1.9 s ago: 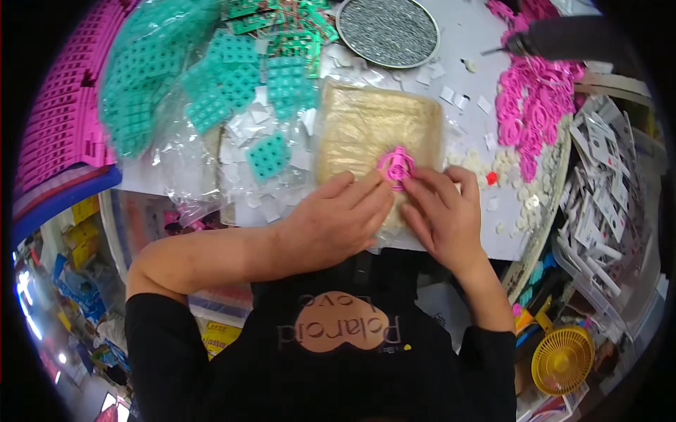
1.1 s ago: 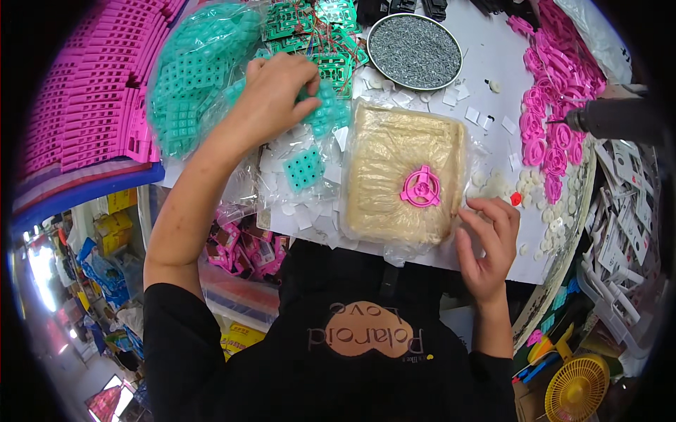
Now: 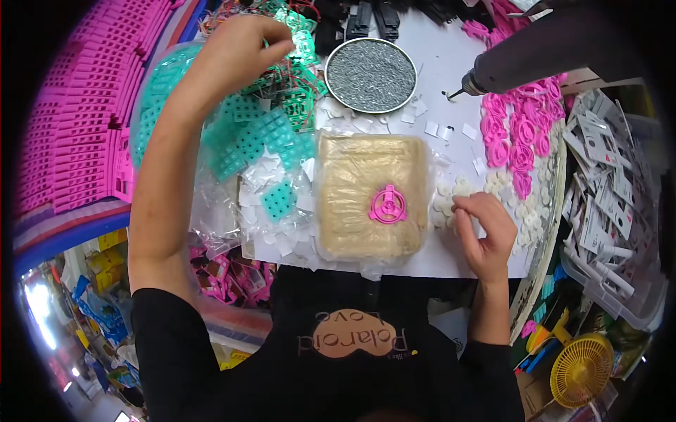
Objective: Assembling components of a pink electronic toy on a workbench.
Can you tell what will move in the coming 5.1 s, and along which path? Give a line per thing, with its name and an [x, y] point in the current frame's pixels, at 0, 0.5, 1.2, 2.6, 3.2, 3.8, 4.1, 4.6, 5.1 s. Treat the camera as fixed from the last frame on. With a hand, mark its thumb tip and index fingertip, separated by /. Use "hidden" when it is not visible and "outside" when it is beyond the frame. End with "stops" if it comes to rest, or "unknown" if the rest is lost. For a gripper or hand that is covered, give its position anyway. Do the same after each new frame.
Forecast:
pink plastic toy frame: hidden hidden [112, 139] [336, 199] [369, 215] [377, 205] [370, 209] [349, 209] [342, 211]
white printed faceplate: hidden hidden hidden [633, 152] [369, 244] [334, 224] [324, 228] [321, 237] [317, 240]
dark gray electric screwdriver: [533, 58] [578, 109] [511, 98] stops
left hand: [290, 46]/[280, 43] [179, 34]/[173, 32] [125, 150]/[108, 154] [288, 216]/[304, 197] [337, 247]/[342, 203] [283, 228]/[242, 172] [273, 225]/[249, 168] [277, 222]/[251, 178] [277, 232]/[252, 190]
right hand: [460, 212]/[459, 203] [531, 114]/[554, 72] [542, 124]/[597, 108] [629, 167]/[638, 166] [364, 172]/[352, 111] [392, 238]/[385, 189] [401, 223]/[374, 197] [375, 233]/[357, 210] [344, 265]/[349, 209]

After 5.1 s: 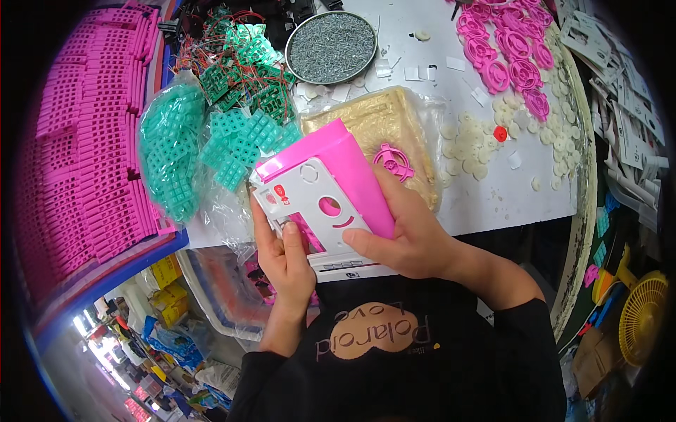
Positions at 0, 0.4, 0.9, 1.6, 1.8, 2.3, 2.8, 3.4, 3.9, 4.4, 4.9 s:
pink plastic toy frame: [340, 185] [336, 188] [334, 186] [348, 165] [346, 169] [349, 203] [358, 156] [368, 169] [361, 161] [365, 156] [363, 154]
white printed faceplate: [322, 219] [318, 219] [306, 211] [338, 181] [337, 186] [352, 226] [359, 170] [374, 171] [363, 153] [362, 141] [361, 139]
left hand: [287, 222]/[256, 190] [261, 220]/[262, 189] [240, 213]/[257, 184] [262, 196]/[297, 179] [272, 208]/[304, 192] [265, 190]/[287, 183] [308, 206]/[309, 193] [346, 243]/[358, 219] [365, 239]/[368, 192] [376, 228]/[385, 174] [384, 239]/[394, 200]
right hand: [347, 238]/[342, 180] [346, 237]/[333, 177] [372, 274]/[348, 217] [386, 246]/[376, 193] [384, 252]/[374, 199] [401, 281]/[391, 240] [429, 134]/[401, 112] [413, 170]/[398, 124] [406, 167]/[385, 120] [478, 125]/[477, 109] [463, 109]/[468, 101]

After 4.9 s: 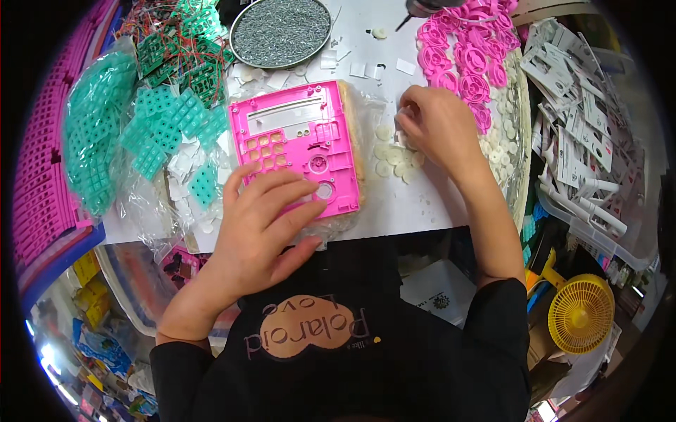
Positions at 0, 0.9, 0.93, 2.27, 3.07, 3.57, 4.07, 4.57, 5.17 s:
pink plastic toy frame: [295, 151] [279, 157] [279, 157] [279, 157] [279, 157] [295, 143] [292, 151] stops
white printed faceplate: [292, 133] [285, 135] [285, 135] [285, 135] [285, 135] [288, 119] [269, 130] stops
dark gray electric screwdriver: [431, 5] [431, 5] [431, 5] outside [491, 205] [462, 183] [529, 50] [504, 6] outside
teal rubber keypad: [205, 185] [205, 185] [205, 185] [205, 185] [205, 185] [205, 185] [206, 186] [242, 222] [278, 182]
small white plastic disc: [407, 112] [320, 174] [318, 170] [318, 164] stops
small translucent white square: hidden [300, 186] [300, 187] [270, 197] stops
left hand: [308, 240]/[321, 201] [302, 200]/[295, 193] [296, 197]/[290, 189] [299, 46]/[284, 48] [325, 196]/[315, 173] [326, 192]/[315, 161] [210, 201]/[200, 190] [202, 224]/[230, 212] [228, 221]/[232, 206]
right hand: [401, 111]/[408, 103] [332, 172]/[340, 170] [330, 168]/[339, 166] unknown

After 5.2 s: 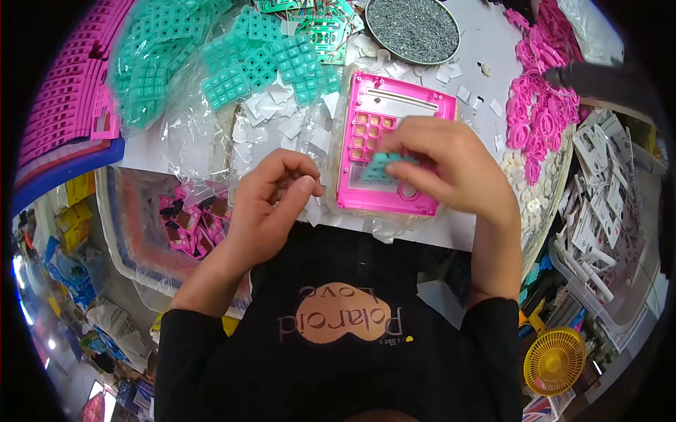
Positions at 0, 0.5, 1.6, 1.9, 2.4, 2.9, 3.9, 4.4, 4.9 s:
teal rubber keypad: [384, 167] [384, 212] [374, 138] [367, 138] [358, 145] [364, 134] [371, 133] stops
brown circuit board with wires: hidden hidden hidden hidden hidden hidden [268, 199] [275, 173] [286, 196]
left hand: [307, 185]/[315, 171] [354, 216]/[360, 170] [307, 170]/[310, 134] [294, 146]/[299, 117] outside unknown
right hand: [395, 171]/[387, 152] [406, 228]/[397, 215] [375, 137]/[373, 111] [379, 170]/[376, 111] [352, 217]/[363, 140] [361, 207]/[362, 147] [327, 200]/[304, 163] [376, 160]/[369, 170] [375, 174]/[379, 174]

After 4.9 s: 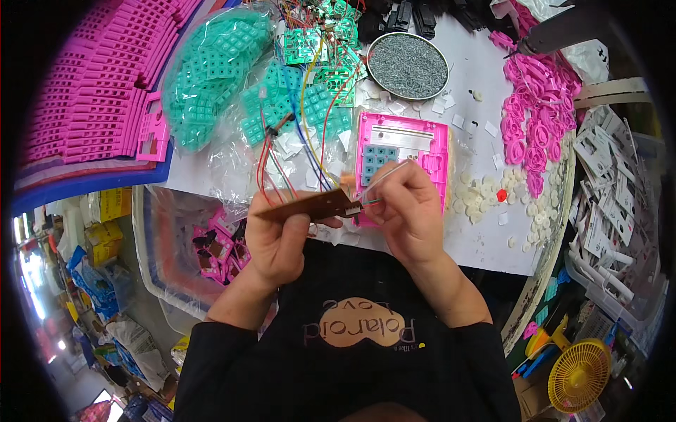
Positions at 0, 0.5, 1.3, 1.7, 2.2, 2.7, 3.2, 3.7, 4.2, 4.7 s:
white printed faceplate: [401, 141] [401, 141] [401, 141] [401, 141] [401, 141] [390, 206] [410, 141] stops
dark gray electric screwdriver: [570, 27] [570, 27] [570, 27] [570, 27] [570, 27] [570, 27] [570, 27] [570, 27] [546, 90] [530, 203]
brown circuit board with wires: [308, 206] [322, 225] [379, 245] [388, 177] [387, 169] [385, 166] [386, 160] [383, 166] stops
left hand: [302, 215]/[308, 198] [312, 231]/[320, 219] [363, 263]/[369, 234] [357, 247]/[370, 207] [335, 235]/[344, 192] [358, 232]/[371, 195] [365, 190]/[378, 169] [399, 66]/[391, 62] [409, 107]/[404, 101] [394, 205]/[390, 195]
right hand: [377, 189]/[382, 190] [418, 264]/[414, 257] [388, 276]/[384, 224] [398, 169]/[393, 155] [391, 157]/[394, 141] [405, 146]/[411, 114] [382, 225]/[393, 171] [561, 133]/[553, 101] [528, 88]/[509, 34] [483, 238]/[496, 167]

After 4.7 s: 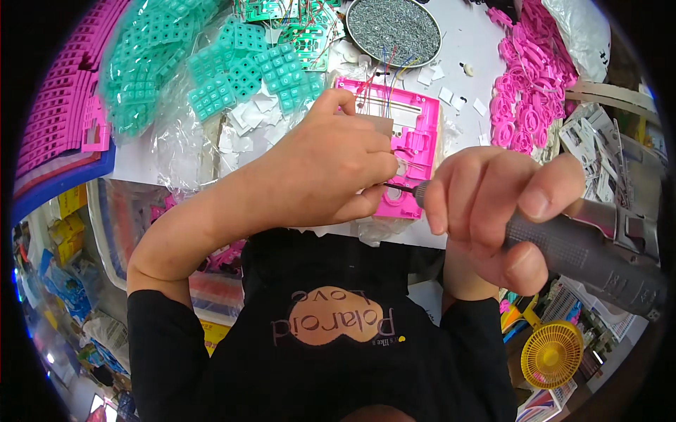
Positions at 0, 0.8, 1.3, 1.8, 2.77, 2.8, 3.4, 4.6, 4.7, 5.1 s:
pink plastic toy frame: [393, 148] [393, 148] [379, 147] [376, 147] [365, 144] [365, 144] [365, 144] [359, 161] [365, 154] [360, 157]
white printed faceplate: [393, 112] [393, 112] [382, 111] [382, 110] [367, 106] [367, 106] [367, 106] hidden hidden [346, 129]
dark gray electric screwdriver: [570, 251] [578, 278] [541, 150] [549, 156] [499, 206] [499, 207] [530, 216] [454, 75] [478, 70] [591, 120]
brown circuit board with wires: [374, 129] [374, 129] [362, 142] [363, 140] [353, 143] stops
left hand: [373, 192]/[370, 182] [365, 209]/[361, 200] [348, 188]/[339, 182] [356, 166]/[356, 162] [374, 27]/[371, 27] [375, 29]/[371, 30] [344, 191]/[346, 184] [346, 217]/[349, 190] [354, 224]/[359, 201] [366, 191]/[357, 184]
right hand: [508, 280]/[545, 201] [531, 325]/[574, 259] [440, 127]/[447, 86] [464, 147]/[467, 94] [392, 202]/[412, 161] [384, 202]/[406, 166] [489, 258]/[492, 170] [329, 96]/[348, 79] [387, 78]/[374, 46] [499, 173]/[532, 136]

